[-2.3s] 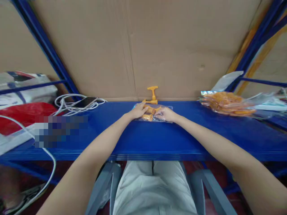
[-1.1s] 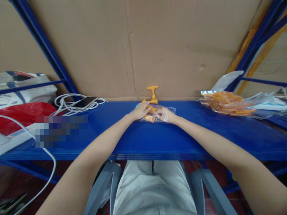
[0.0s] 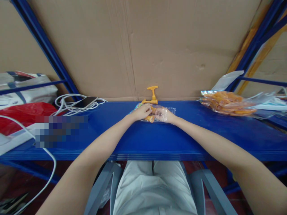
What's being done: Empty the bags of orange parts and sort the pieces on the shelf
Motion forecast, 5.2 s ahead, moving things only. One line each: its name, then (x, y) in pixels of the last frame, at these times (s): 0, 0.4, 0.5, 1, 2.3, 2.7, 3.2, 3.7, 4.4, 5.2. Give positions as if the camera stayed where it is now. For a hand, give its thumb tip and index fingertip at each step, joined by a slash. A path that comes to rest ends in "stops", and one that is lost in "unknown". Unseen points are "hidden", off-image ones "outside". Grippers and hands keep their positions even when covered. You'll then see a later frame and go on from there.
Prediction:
clear plastic bag of orange parts: (153, 114) (153, 114) (154, 114) (154, 114) (144, 111) (144, 111) (145, 111) (146, 111) (147, 111) (149, 112)
orange T-shaped plastic part: (153, 93) (153, 93) (153, 93) (153, 93) (153, 93) (153, 93) (152, 92) (158, 95) (172, 101) (158, 108)
left hand: (151, 110)/(151, 113) (152, 110)/(151, 112) (151, 109)/(152, 111) (151, 108)/(154, 106) (142, 109)/(139, 112) (142, 110)/(139, 112) (142, 110)/(140, 112) (144, 110)/(141, 112) (145, 109)/(143, 111) (141, 104)/(141, 105)
right hand: (153, 116)/(155, 117) (153, 116)/(155, 117) (152, 116)/(154, 117) (152, 117)/(153, 118) (160, 104)/(159, 106) (156, 98)/(153, 91) (154, 96)/(150, 88) (160, 94)/(160, 91) (174, 99)/(176, 98) (160, 110)/(166, 108)

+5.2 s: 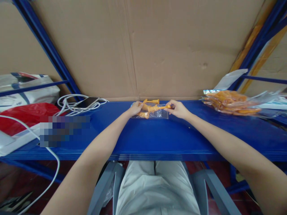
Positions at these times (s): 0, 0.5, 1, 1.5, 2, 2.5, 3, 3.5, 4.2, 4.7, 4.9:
clear plastic bag of orange parts: (150, 112) (150, 112) (150, 112) (151, 112) (150, 112) (140, 109) (140, 109) (141, 109) (141, 109) stops
orange T-shaped plastic part: (151, 102) (151, 102) (151, 102) (151, 102) (151, 102) (151, 102) (151, 102) (154, 102) (170, 104) (175, 109) (175, 110)
right hand: (162, 109)/(168, 108) (163, 108)/(168, 107) (162, 115)/(157, 114) (160, 115)/(155, 113) (162, 114)/(159, 115) (165, 111)/(162, 112) (162, 103)/(159, 98) (160, 105)/(157, 101) (174, 105)/(174, 106) (173, 107)/(175, 107) (173, 108)/(176, 112)

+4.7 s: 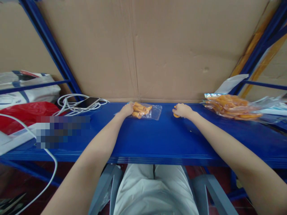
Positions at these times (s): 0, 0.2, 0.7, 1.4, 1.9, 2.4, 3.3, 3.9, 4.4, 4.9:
clear plastic bag of orange parts: (143, 110) (144, 110) (145, 111) (145, 111) (146, 111) (145, 111) (150, 113) (154, 114) stops
orange T-shaped plastic part: (176, 112) (176, 113) (180, 117) (180, 115) (178, 114) (173, 111) (167, 112) (159, 113) hidden hidden
left hand: (132, 105)/(133, 106) (133, 105)/(134, 106) (136, 107)/(134, 107) (134, 106)/(134, 107) (134, 105)/(135, 106) (134, 105)/(135, 106) (139, 104)/(140, 105) (144, 104)/(144, 110) (150, 106)/(145, 109) (150, 107)/(146, 109)
right hand: (174, 109)/(176, 110) (174, 110)/(177, 114) (177, 113)/(178, 119) (189, 115)/(184, 112) (187, 116)/(179, 110) (181, 114)/(179, 113) (174, 115)/(172, 115) (165, 116)/(166, 116) (164, 116)/(161, 112) (164, 116)/(161, 113)

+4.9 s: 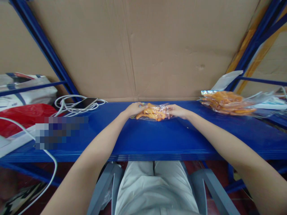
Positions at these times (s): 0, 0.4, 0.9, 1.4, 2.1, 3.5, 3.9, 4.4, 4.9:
clear plastic bag of orange parts: (152, 112) (152, 112) (152, 112) (151, 112) (151, 114) (153, 124) stops
left hand: (148, 106)/(144, 108) (144, 102)/(142, 108) (146, 104)/(142, 110) (143, 107)/(145, 105) (143, 103)/(146, 104) (150, 108)/(148, 109) (150, 109)/(147, 109) (145, 109)/(142, 107) (148, 112)/(146, 111)
right hand: (161, 114)/(159, 111) (162, 114)/(159, 110) (161, 115)/(158, 110) (161, 103)/(163, 112) (168, 104)/(169, 105) (164, 109)/(164, 108) (162, 108)/(163, 108) (164, 107)/(164, 107) (162, 112)/(161, 110)

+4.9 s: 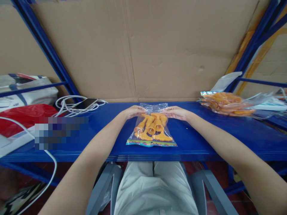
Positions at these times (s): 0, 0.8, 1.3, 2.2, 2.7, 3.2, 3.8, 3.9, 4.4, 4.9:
clear plastic bag of orange parts: (152, 125) (152, 125) (154, 124) (155, 124) (155, 122) stops
left hand: (148, 113)/(146, 112) (149, 112)/(149, 111) (147, 112)/(150, 109) (146, 115)/(147, 112) (144, 114)/(142, 112) (142, 112)/(142, 112) (141, 112)/(143, 114) (141, 112)/(143, 115) (146, 110)/(145, 113) (148, 109)/(148, 112)
right hand: (162, 113)/(161, 111) (161, 111)/(160, 110) (162, 111)/(160, 108) (165, 112)/(166, 110) (165, 113)/(167, 111) (163, 110)/(168, 111) (170, 111)/(168, 113) (170, 111)/(168, 113) (162, 108)/(171, 113) (164, 113)/(167, 111)

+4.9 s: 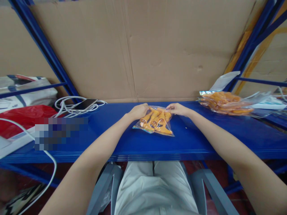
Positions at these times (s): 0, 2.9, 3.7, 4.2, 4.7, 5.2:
clear plastic bag of orange parts: (156, 121) (230, 95) stops
left hand: (148, 109)/(148, 112) (139, 110)/(143, 107) (129, 106)/(127, 100) (105, 107)/(89, 101) (97, 107)/(80, 104) (119, 101)/(115, 89)
right hand: (164, 112)/(166, 110) (233, 86)/(250, 77) (197, 91)/(198, 79) (175, 108)/(172, 104) stops

